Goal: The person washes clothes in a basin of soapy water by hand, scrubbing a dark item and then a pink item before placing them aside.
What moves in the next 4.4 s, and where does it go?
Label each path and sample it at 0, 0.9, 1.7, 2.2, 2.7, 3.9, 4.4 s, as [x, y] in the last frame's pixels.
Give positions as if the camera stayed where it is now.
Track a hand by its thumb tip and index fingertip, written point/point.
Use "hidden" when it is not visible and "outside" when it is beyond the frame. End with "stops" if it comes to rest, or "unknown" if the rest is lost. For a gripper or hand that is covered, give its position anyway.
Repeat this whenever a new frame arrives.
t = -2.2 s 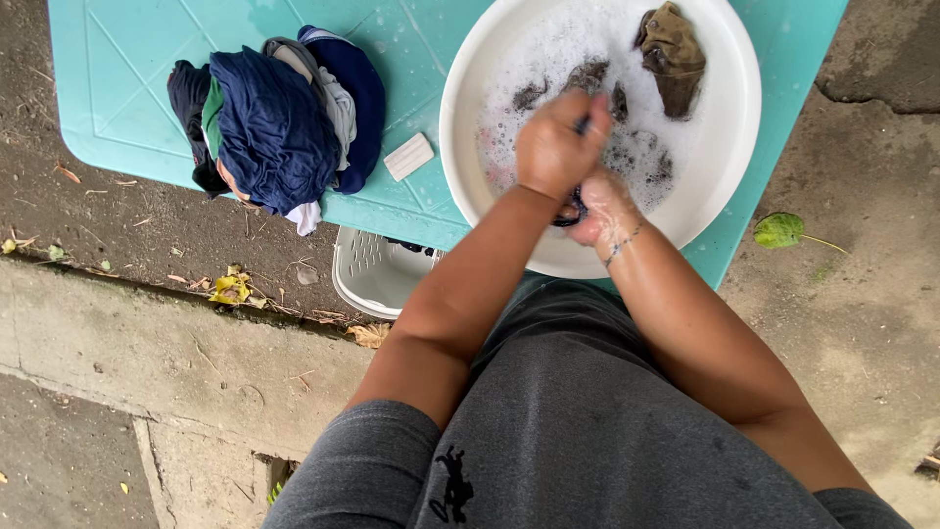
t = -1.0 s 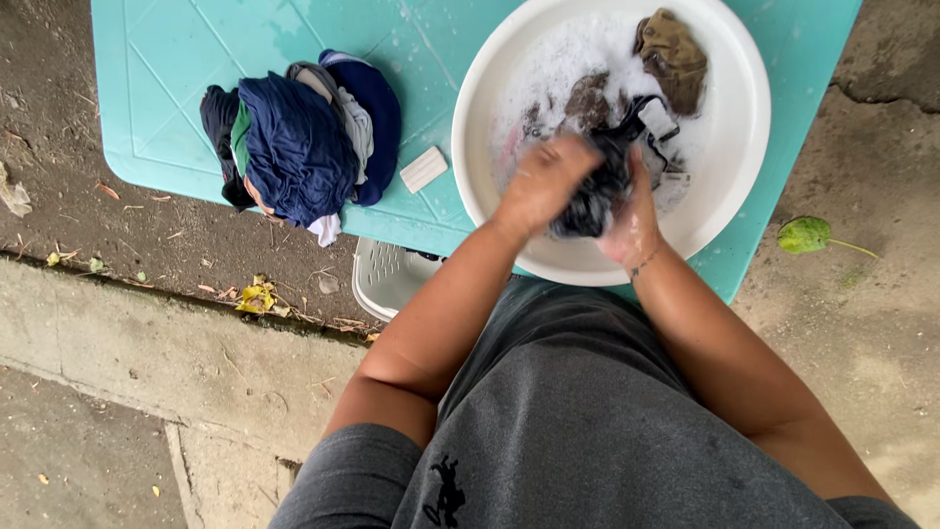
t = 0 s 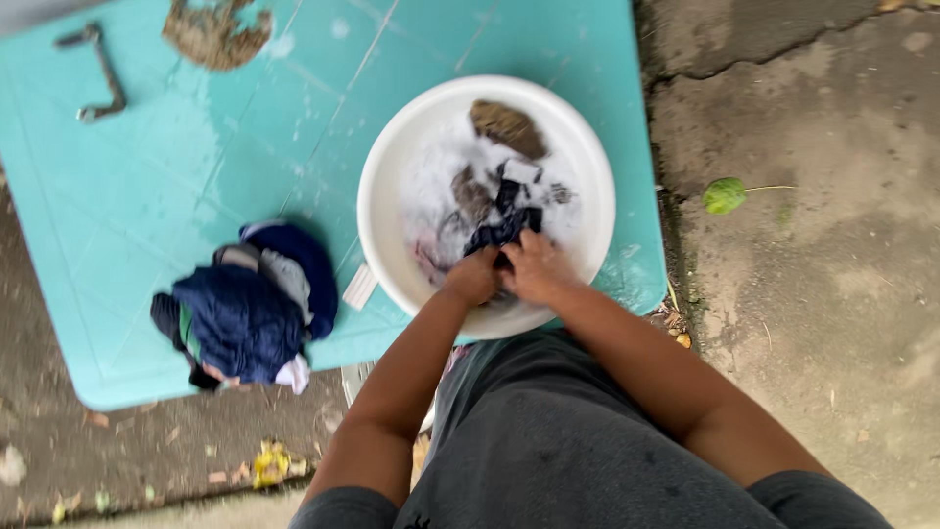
black garment with straps: [504, 231] [456, 218] [474, 227] [470, 237] [445, 229] [443, 219] [448, 245]
left hand: [502, 273]/[496, 254] [415, 212]/[414, 190] [444, 198]/[433, 201] [436, 274]/[448, 239] [419, 244]/[411, 232] [416, 218]/[405, 210] [438, 250]/[432, 237]
right hand: [504, 278]/[508, 246] [504, 210]/[490, 209] [455, 217]/[451, 226] [468, 285]/[468, 261] [458, 256]/[464, 236] [454, 244]/[469, 194] [464, 265]/[487, 187]

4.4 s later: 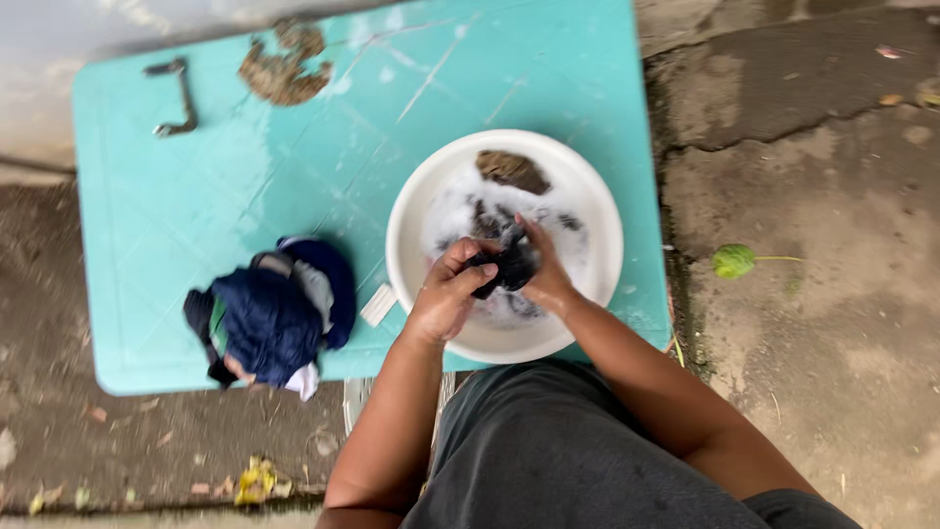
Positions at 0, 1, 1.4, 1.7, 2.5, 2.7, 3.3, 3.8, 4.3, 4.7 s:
black garment with straps: [504, 266] [486, 235] [472, 234] [464, 235] [215, 304] [187, 306] stops
pink underwear: hidden [408, 267] [408, 267] [408, 267] [408, 267] [408, 267] [454, 255] [495, 243] [464, 265] [480, 241]
left hand: [485, 272]/[480, 260] [547, 277]/[526, 262] [463, 211]/[476, 223] [454, 214]/[465, 210] [224, 318]/[223, 342] [215, 319]/[186, 325] [531, 291]/[532, 265] [468, 247]/[468, 247] [526, 226]/[516, 229] [420, 235]/[417, 234]
right hand: [496, 293]/[527, 223] [510, 203]/[482, 180] [492, 202]/[496, 203] [491, 212]/[483, 208] [548, 220]/[540, 196] [544, 266]/[555, 221] [570, 272]/[556, 252] [568, 202]/[527, 228] [499, 247]/[489, 255] [562, 196]/[557, 204]

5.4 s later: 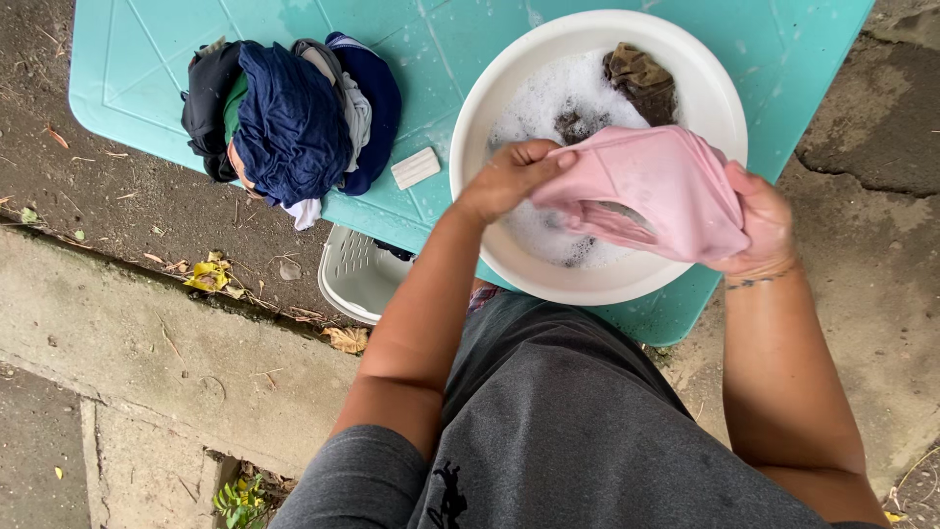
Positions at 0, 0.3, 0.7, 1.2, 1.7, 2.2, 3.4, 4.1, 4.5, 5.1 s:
pink underwear: [649, 188] [604, 176] [603, 175] [684, 225] [639, 221] [646, 223] [650, 218] [622, 265] [605, 255] [648, 288]
white soap bar: [416, 168] [416, 168] [433, 159] [530, 153] [617, 228] [709, 307] [585, 216] [644, 258] hidden hidden
left hand: [572, 158]/[575, 168] [462, 109]/[466, 90] [431, 181]/[426, 147] [533, 171]/[524, 119] [539, 161]/[535, 151] [731, 329]/[761, 281] [611, 213]/[618, 196] [674, 251]/[668, 215] [695, 255]/[698, 229] [668, 252]/[667, 221]
right hand: [729, 164]/[668, 153] [680, 159]/[653, 150] [692, 185]/[657, 164] [685, 166]/[608, 169] [680, 214]/[632, 183] [670, 158]/[644, 165] [636, 202]/[642, 193] [692, 264]/[690, 232] [552, 232]/[539, 228] [698, 201]/[621, 187]

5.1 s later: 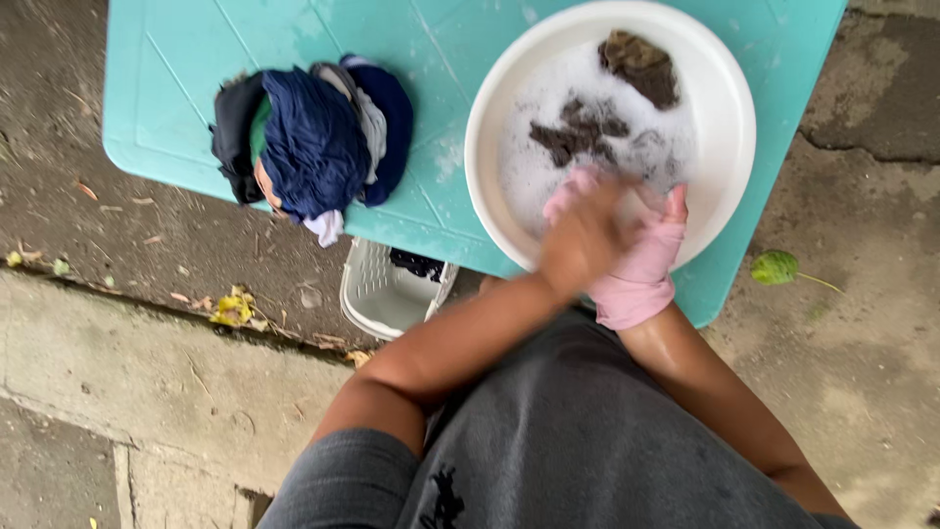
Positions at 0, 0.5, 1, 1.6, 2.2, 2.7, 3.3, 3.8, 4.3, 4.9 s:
pink underwear: [629, 257] [628, 259] [621, 266] [665, 241] [569, 223] [596, 228] [569, 197] [580, 225] [577, 195] [580, 227]
left hand: [656, 232]/[652, 203] [623, 209]/[618, 182] [590, 179]/[585, 161] [593, 176]/[609, 167] [654, 211]/[655, 205] [673, 211]/[676, 189] [662, 256]/[641, 246] [607, 176]/[601, 169] [649, 225]/[628, 201] [615, 169]/[593, 167]
right hand: [679, 179]/[603, 174] [654, 210]/[599, 184] [655, 205]/[584, 185] [730, 172]/[666, 141] [600, 177]/[557, 178] [597, 177]/[563, 193] [627, 191]/[591, 191] [586, 176]/[562, 197] [610, 162]/[579, 190] [602, 181]/[578, 201]

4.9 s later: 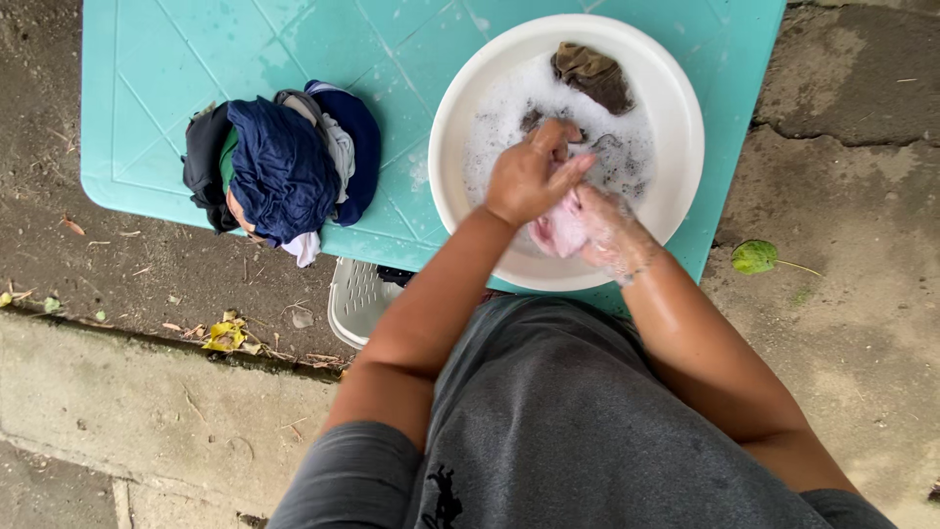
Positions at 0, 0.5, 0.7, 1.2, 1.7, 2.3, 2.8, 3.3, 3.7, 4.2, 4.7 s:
pink underwear: [562, 223] [551, 201] [551, 223] [586, 202] [565, 239] [552, 211] [557, 234] [570, 193] [589, 181] [574, 202] [566, 247]
left hand: [592, 164]/[571, 163] [632, 224]/[616, 213] [613, 174]/[593, 188] [565, 205]/[557, 201] [585, 179]/[578, 174] [552, 204]/[564, 200] [587, 158]/[578, 154] [531, 125]/[572, 132] [555, 174]/[562, 138] [655, 215]/[632, 218] [597, 164]/[590, 182]
right hand: [580, 177]/[559, 199] [594, 181]/[558, 170] [572, 181]/[540, 183] [627, 176]/[621, 197] [595, 164]/[533, 172] [576, 161]/[559, 196] [578, 166]/[537, 176] [581, 179]/[563, 149] [678, 142]/[591, 161] [629, 170]/[575, 178] [602, 190]/[561, 202]

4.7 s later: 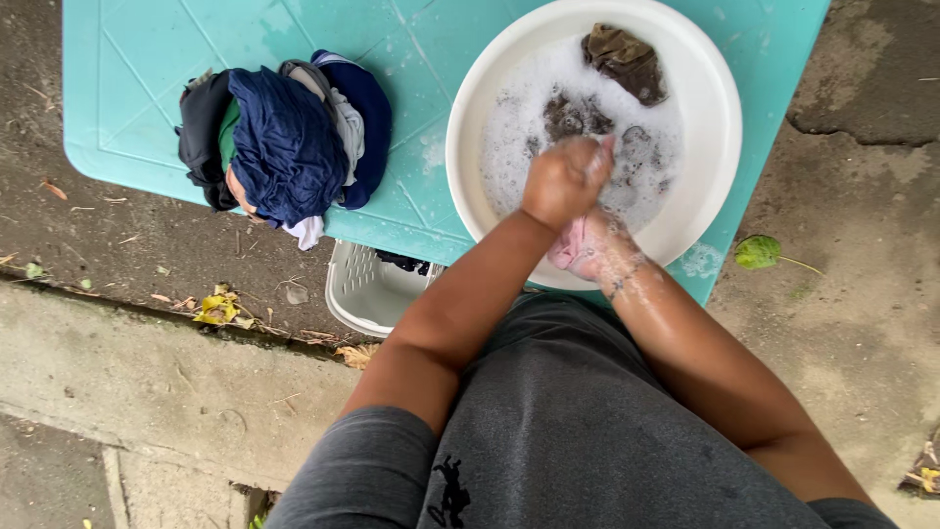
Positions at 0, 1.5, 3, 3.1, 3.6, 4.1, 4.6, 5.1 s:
pink underwear: [574, 240] [559, 199] [597, 175] [594, 232] [588, 224] [568, 186] [587, 217] [586, 189]
left hand: [610, 154]/[602, 173] [669, 216]/[651, 220] [655, 210]/[643, 212] [639, 170]/[622, 184] [589, 176]/[605, 154] [684, 203]/[648, 213] [606, 107]/[602, 128] [665, 209]/[642, 219]
right hand: [616, 183]/[572, 193] [648, 195]/[620, 192] [636, 173]/[602, 188] [638, 176]/[602, 191] [595, 225]/[593, 226] [603, 155]/[590, 177] [606, 172]/[605, 213] [618, 171]/[595, 203]

